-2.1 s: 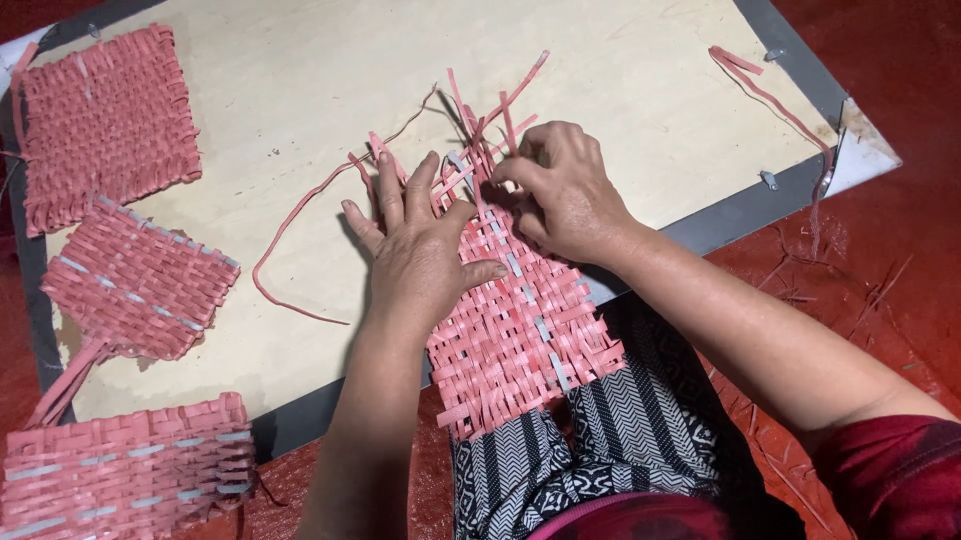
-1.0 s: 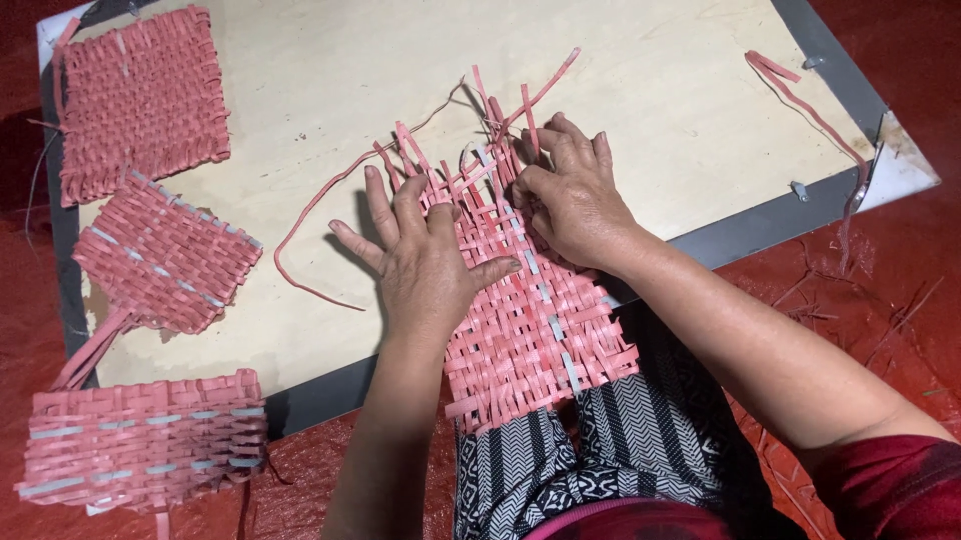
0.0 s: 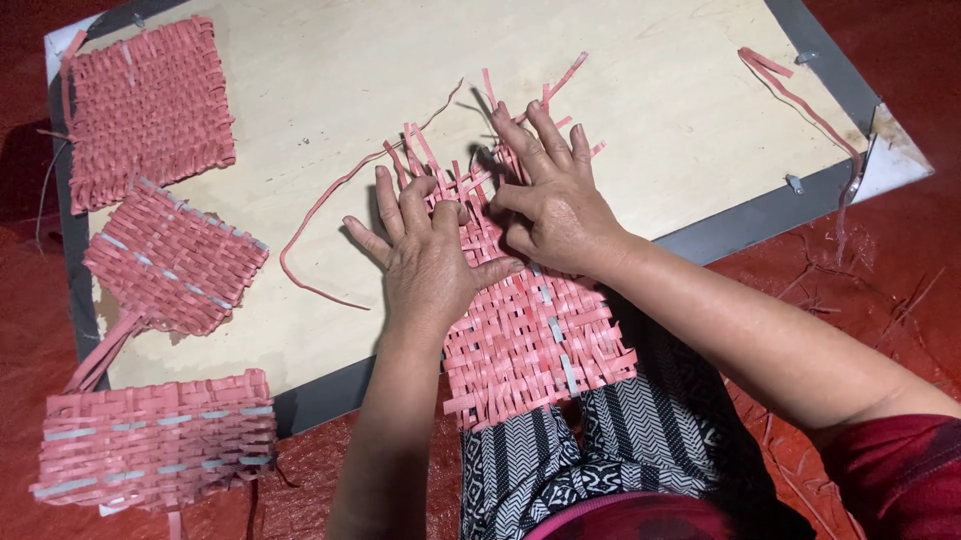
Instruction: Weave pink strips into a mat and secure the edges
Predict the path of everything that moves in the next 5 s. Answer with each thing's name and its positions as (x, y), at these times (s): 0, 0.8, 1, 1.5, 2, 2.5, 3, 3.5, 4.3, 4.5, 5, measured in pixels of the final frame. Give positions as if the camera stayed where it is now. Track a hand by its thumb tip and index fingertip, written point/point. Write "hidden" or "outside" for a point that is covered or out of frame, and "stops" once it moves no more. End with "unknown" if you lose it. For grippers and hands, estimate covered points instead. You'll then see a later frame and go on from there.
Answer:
short pink weaving strip: (488, 172) (499, 168) (499, 166) (493, 167) (489, 169) (483, 179) (479, 187) (472, 208) (467, 212) stops
left hand: (514, 267)/(457, 224) (479, 212)/(477, 208) (482, 220)/(479, 220) (463, 209)/(455, 216) (462, 216)/(454, 210) (407, 214)/(346, 199) (429, 237)/(415, 219) (444, 229)/(429, 220) (447, 232)/(430, 211) stops
right hand: (520, 225)/(506, 218) (516, 222)/(497, 199) (514, 223)/(495, 199) (518, 197)/(511, 184) (525, 203)/(517, 192) (487, 219)/(482, 208) (481, 214)/(477, 200) (492, 228)/(487, 221) (493, 232)/(483, 221) (496, 237)/(486, 226) (483, 228)/(490, 203)

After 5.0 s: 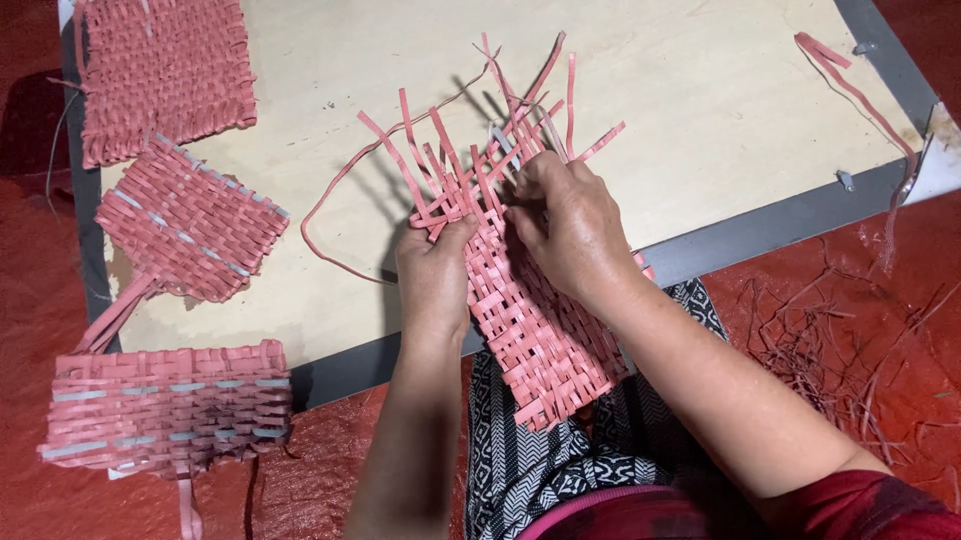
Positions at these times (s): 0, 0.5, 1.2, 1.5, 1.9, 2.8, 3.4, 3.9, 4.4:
left hand: (476, 216)/(457, 192) (444, 213)/(431, 204) (477, 264)/(431, 222) (484, 266)/(434, 234) (482, 267)/(439, 227) (538, 250)/(496, 193) (537, 245)/(506, 189) (535, 248)/(515, 196) (535, 248)/(515, 202)
right hand: (513, 214)/(524, 189) (509, 211)/(504, 198) (498, 228)/(489, 204) (502, 231)/(493, 211) (583, 180)/(574, 151) (582, 175)/(572, 181) (584, 175)/(573, 181) (571, 182)/(566, 179) (572, 190)/(570, 183)

